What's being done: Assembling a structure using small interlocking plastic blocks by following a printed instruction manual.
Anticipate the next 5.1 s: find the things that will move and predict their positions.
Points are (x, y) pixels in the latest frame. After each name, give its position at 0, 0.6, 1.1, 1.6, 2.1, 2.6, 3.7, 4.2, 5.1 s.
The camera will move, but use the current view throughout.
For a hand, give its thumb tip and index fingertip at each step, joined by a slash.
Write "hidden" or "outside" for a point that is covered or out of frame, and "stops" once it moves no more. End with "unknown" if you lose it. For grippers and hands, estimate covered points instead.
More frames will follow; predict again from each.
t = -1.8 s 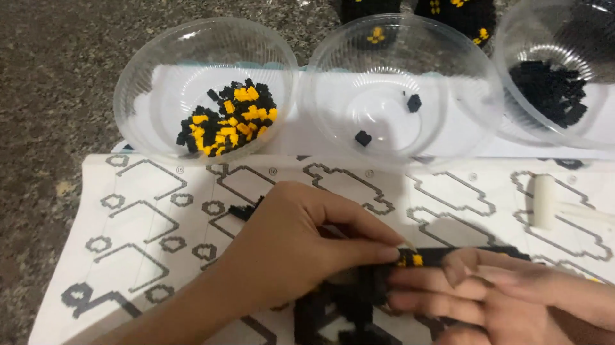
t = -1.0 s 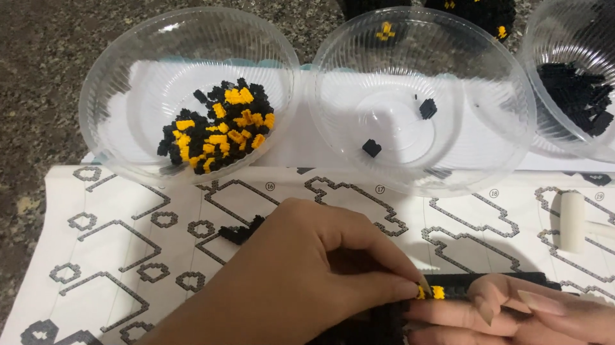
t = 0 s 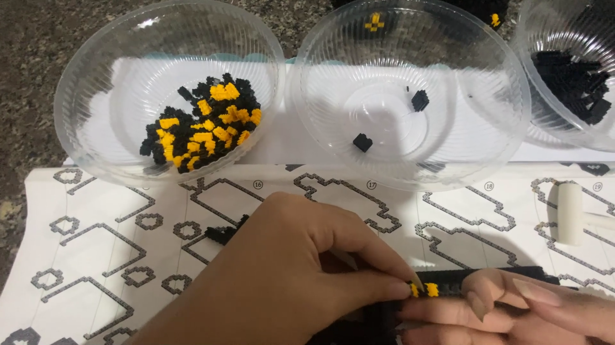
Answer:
small white plastic mallet: (578, 217) (578, 217) (578, 217) (578, 217) (578, 217) (578, 217) (469, 283) (461, 292) (491, 275)
black and yellow block frame assembly: (452, 314) (447, 314) (445, 318) (448, 322) (446, 329) (479, 335) (467, 338) (463, 338) (462, 340)
left hand: (402, 285)/(411, 283) (394, 284)/(411, 296) (401, 291)/(408, 291) (406, 289)/(410, 292) (409, 302)/(416, 275) outside/(405, 323) outside/(407, 279) outside/(409, 282) outside/(411, 270)
right hand: (528, 285)/(482, 311) (525, 275)/(487, 306) (528, 263)/(476, 300) (530, 259)/(474, 304) outside/(536, 295) outside outside/(485, 294) outside/(490, 275) outside/(499, 281)

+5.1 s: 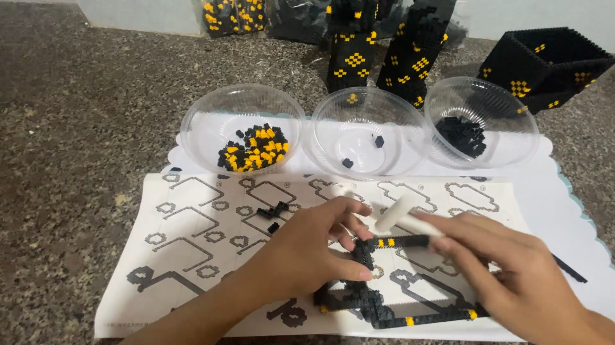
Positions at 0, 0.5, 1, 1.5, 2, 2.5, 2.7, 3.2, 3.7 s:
small white plastic mallet: (407, 218) (406, 219) (402, 231) (396, 241) (449, 191) (444, 197) (444, 197) (445, 197) (449, 196)
black and yellow block frame assembly: (408, 281) (408, 280) (410, 281) (409, 281) (419, 292) (422, 295) (421, 294) (423, 292) (419, 281)
left hand: (370, 278)/(371, 219) (370, 276)/(370, 219) (369, 277)/(371, 221) (369, 277)/(372, 217) (365, 282)/(373, 243) (371, 293)/(385, 243) (374, 293)/(385, 245) (373, 285)/(379, 241) (277, 223)/(292, 206)
right hand: (437, 254)/(408, 216) (442, 253)/(416, 213) (438, 266)/(413, 227) (438, 268)/(412, 232) (481, 215)/(460, 193) (477, 213)/(451, 194) (482, 214)/(453, 193) (478, 215)/(455, 198) (475, 208)/(454, 196)

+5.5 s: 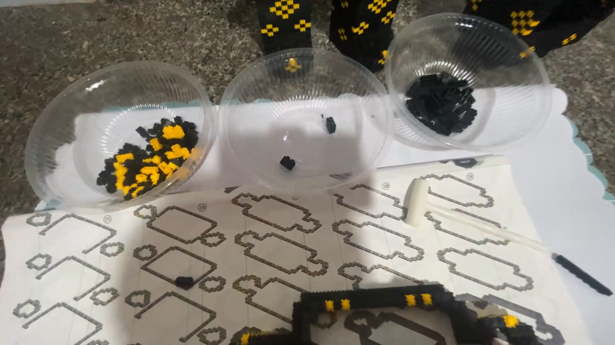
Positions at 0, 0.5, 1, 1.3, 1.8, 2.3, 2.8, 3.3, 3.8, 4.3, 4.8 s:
short strip of joined black blocks: hidden hidden outside outside outside (311, 312) (308, 307) (313, 290) (275, 318) (235, 262) hidden

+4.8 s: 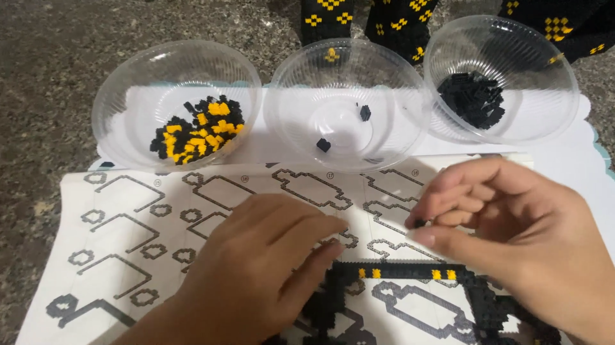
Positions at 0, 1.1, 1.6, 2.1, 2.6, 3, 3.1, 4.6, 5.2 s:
black and yellow block frame assembly: (404, 316) (404, 316) (404, 316) (404, 316) (399, 295) (398, 296) (399, 296) (397, 296) (393, 298)
tiny black block: (420, 223) (383, 246) (382, 240) (382, 257) (361, 264) (358, 264) (358, 264) hidden hidden
left hand: (337, 244)/(342, 226) (384, 255)/(366, 230) (379, 251)/(360, 225) (370, 258)/(362, 239) (338, 263)/(349, 258) (334, 263)/(346, 253) (331, 261)/(347, 253) (326, 295)/(353, 269) (323, 313)/(345, 275)

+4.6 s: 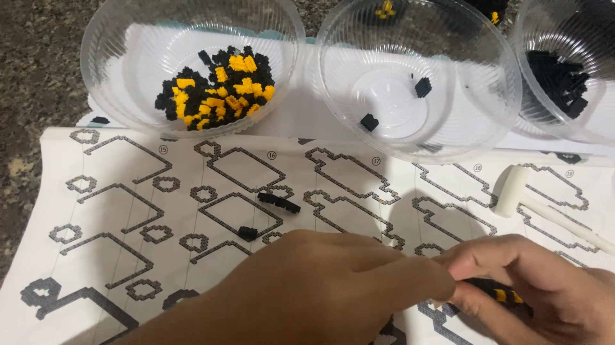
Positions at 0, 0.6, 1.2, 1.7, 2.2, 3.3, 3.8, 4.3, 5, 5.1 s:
black and yellow block frame assembly: (459, 320) (458, 324) (456, 326) (455, 325) (454, 325) (459, 324) (493, 310) (506, 309) stops
left hand: outside/(436, 298) outside/(430, 307) (393, 311)/(405, 261) (392, 313)/(400, 269) (390, 314)/(401, 268) outside/(435, 289) (401, 322)/(421, 306) (427, 311)/(442, 311) outside/(452, 320) outside/(439, 334)
right hand: (452, 294)/(446, 270) (447, 300)/(444, 271) (438, 299)/(448, 274) (439, 300)/(444, 281) (437, 300)/(439, 281) (453, 292)/(456, 273) (473, 295)/(450, 275) (466, 297)/(450, 266) (456, 291)/(442, 281) (454, 298)/(440, 278)

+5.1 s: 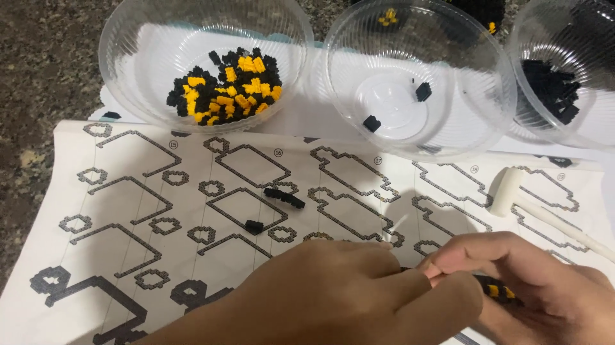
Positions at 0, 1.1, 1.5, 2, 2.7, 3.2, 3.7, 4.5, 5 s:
small white plastic mallet: (535, 209) (535, 209) (535, 209) (522, 225) (505, 266) (486, 275) (477, 276) (455, 299) (439, 305)
black and yellow block frame assembly: (495, 297) (482, 301) (462, 325) (468, 327) (462, 313) (463, 316) (464, 317) (461, 314) (464, 321)
left hand: outside/(434, 312) outside/(459, 290) (406, 317)/(422, 256) (406, 297)/(411, 249) (402, 295)/(416, 238) (404, 297)/(414, 234) (402, 298)/(415, 239) (400, 292)/(414, 240) (404, 300)/(416, 242)
right hand: (449, 289)/(435, 270) (434, 292)/(438, 263) (467, 294)/(468, 242) (567, 247)/(552, 227) (535, 289)/(518, 293) (533, 291)/(499, 262) (511, 287)/(507, 282) (511, 288)/(528, 316) (517, 285)/(503, 271)

